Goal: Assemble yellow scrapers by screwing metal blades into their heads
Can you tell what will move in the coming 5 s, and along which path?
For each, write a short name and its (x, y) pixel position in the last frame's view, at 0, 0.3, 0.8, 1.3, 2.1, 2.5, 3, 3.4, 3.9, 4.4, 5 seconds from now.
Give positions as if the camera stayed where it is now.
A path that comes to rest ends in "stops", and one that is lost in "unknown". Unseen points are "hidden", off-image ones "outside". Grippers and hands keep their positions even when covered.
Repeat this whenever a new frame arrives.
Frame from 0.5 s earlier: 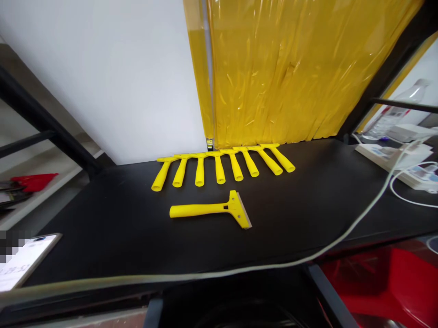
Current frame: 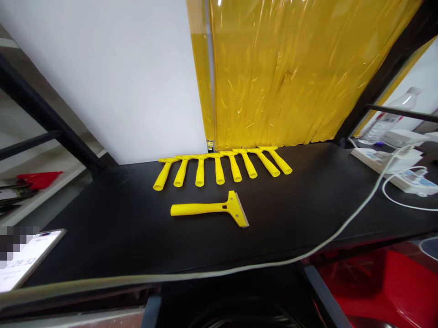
yellow scraper handle with head: (210, 208) (210, 208) (210, 208) (209, 205) (210, 194) (210, 194) (210, 192) (212, 193) (205, 189) (205, 188) (206, 182)

